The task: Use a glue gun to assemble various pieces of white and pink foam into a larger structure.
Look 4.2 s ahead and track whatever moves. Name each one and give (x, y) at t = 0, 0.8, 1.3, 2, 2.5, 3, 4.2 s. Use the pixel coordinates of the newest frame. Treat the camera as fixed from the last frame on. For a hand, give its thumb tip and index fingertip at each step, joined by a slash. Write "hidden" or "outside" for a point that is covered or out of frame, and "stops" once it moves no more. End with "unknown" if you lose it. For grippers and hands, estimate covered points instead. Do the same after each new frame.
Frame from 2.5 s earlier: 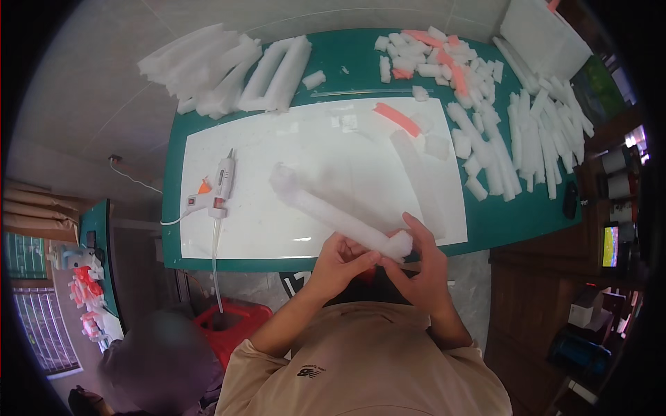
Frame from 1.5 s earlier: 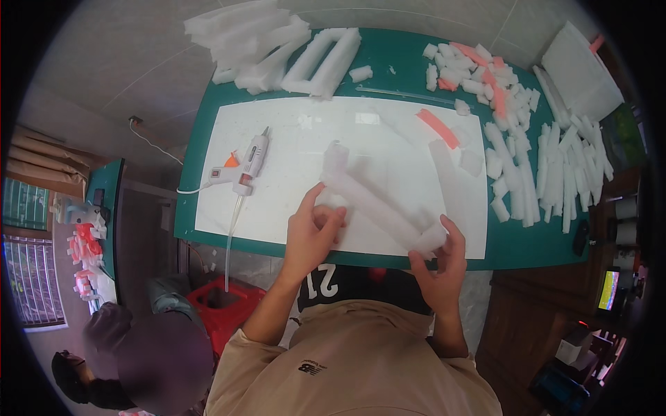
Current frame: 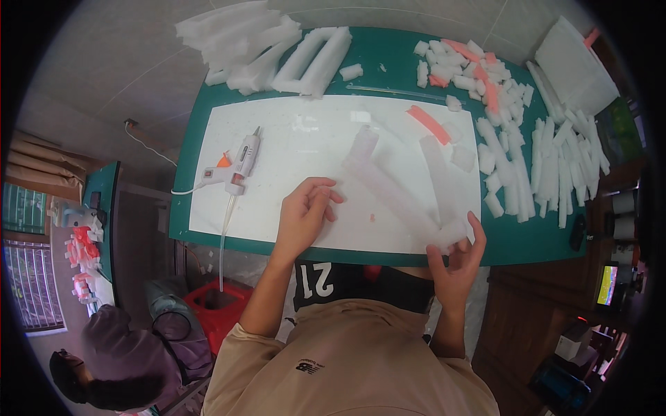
white foam strip with end blocks: (395, 198) (422, 190) (418, 187) (368, 188) (370, 189) (375, 198) (369, 194)
left hand: (327, 191)/(335, 186) (325, 200)/(329, 204) (307, 218)/(307, 220) (311, 232)/(311, 230) (304, 236)/(299, 237) (270, 252)/(273, 248) (269, 272)/(277, 269)
right hand: (430, 249)/(467, 213) (445, 244)/(487, 216) (439, 243)/(478, 217) (390, 241)/(416, 216) (392, 242)/(418, 216) (407, 238)/(432, 209) (405, 236)/(430, 209)

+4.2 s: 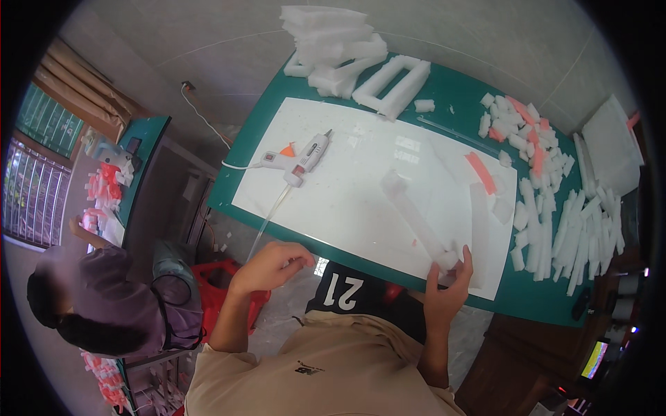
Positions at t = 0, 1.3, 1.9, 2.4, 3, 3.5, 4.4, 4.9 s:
white hot glue gun: (307, 161) (308, 155) (307, 145) (320, 113) (319, 121) stops
left hand: (302, 265)/(311, 265) (260, 161)/(278, 136) (272, 154)/(275, 131) (296, 121)/(293, 111) (294, 127)/(293, 116) stops
right hand: (437, 267)/(465, 248) (425, 270)/(461, 243) (430, 284)/(462, 258) (492, 286)/(507, 279) (500, 275)/(507, 272) stops

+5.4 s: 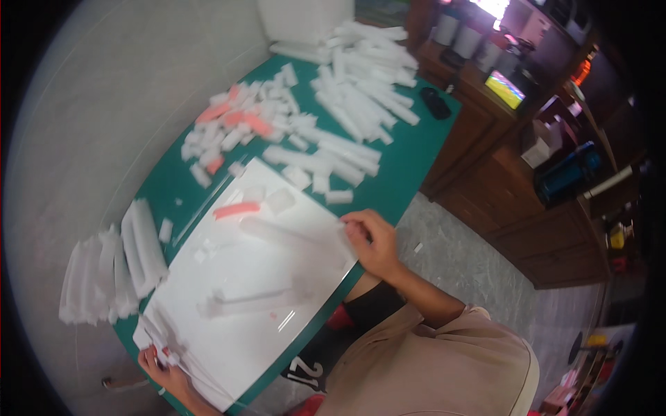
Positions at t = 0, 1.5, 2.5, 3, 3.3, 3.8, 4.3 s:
white foam strip with end blocks: (253, 305) (238, 315) (237, 316) (251, 305) stops
white hot glue gun: (159, 340) (239, 346) (241, 344) (188, 352) (193, 345) (193, 342) (178, 356)
left hand: (163, 351)/(151, 345) (241, 370)/(236, 357) (244, 364)/(235, 357) (196, 371)/(195, 358) (200, 362)/(203, 358) (200, 359)/(201, 356) (183, 367)/(173, 358)
right hand: (350, 228)/(349, 221) (292, 319)/(279, 301) (291, 320)/(275, 301) (302, 303)/(290, 280) (303, 302)/(291, 279) (302, 302)/(290, 279) (297, 304)/(285, 282)

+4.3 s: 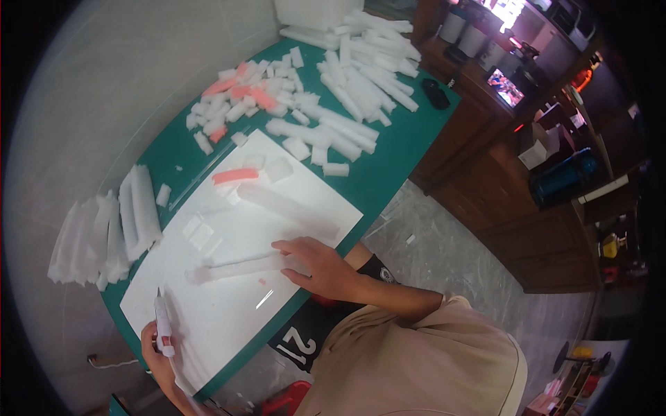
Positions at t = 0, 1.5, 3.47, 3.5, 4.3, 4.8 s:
white foam strip with end blocks: (242, 267) (249, 262) (257, 259) (257, 259) (248, 275) (272, 289)
long white foam strip: (288, 209) (288, 209) (309, 202) (309, 201) (289, 219) (287, 232)
left hand: (167, 337)/(158, 327) (165, 370)/(153, 359) (223, 272)/(210, 271) (222, 272)/(210, 271) (206, 290)/(189, 282) (227, 275)/(211, 264)
right hand: (287, 272)/(276, 247) (301, 260)/(290, 223) (324, 216)/(311, 189) (325, 216)/(312, 190) (313, 234)/(292, 207) (303, 251)/(274, 215)

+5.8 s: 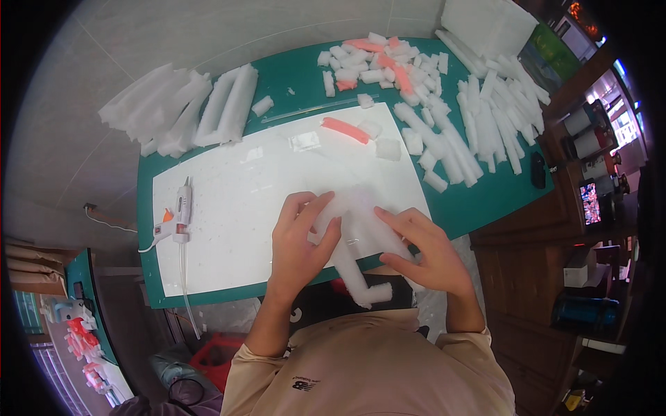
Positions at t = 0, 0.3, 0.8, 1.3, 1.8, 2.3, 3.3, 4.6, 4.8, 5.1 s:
white foam strip with end blocks: (341, 258) (343, 252) (333, 243) (327, 239) (328, 242) (328, 240) (325, 227) (327, 237) stops
long white foam strip: (387, 235) (386, 234) (361, 219) (353, 211) (356, 214) (352, 214) (359, 215) (360, 217) stops
left hand: (334, 222)/(331, 195) (333, 217)/(332, 191) (316, 197)/(312, 175) (312, 193)/(304, 174) (312, 196)/(308, 177) (311, 197)/(302, 172) (354, 280)/(363, 262) (321, 210)/(298, 186) stops
right hand: (389, 260)/(380, 212) (386, 256)/(378, 205) (359, 237)/(352, 190) (347, 224)/(343, 180) (352, 227)/(346, 185) (348, 221)/(344, 183) (352, 216)/(351, 183) (351, 184)/(348, 166) (355, 188)/(350, 171) (355, 191)/(349, 172)

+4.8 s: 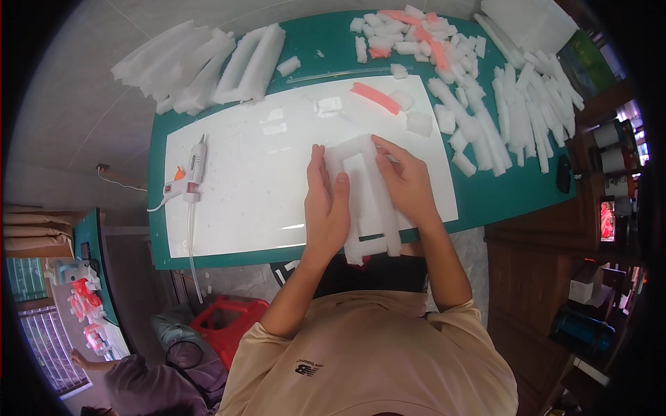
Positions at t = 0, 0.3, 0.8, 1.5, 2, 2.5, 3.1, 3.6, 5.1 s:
right hand: (380, 160)/(376, 141) (380, 163)/(376, 142) (382, 167)/(383, 142) (383, 177)/(382, 140) (386, 174)/(383, 141) (400, 196)/(399, 161) (395, 198)/(388, 164) (394, 200)/(386, 165) (380, 163)/(384, 142)

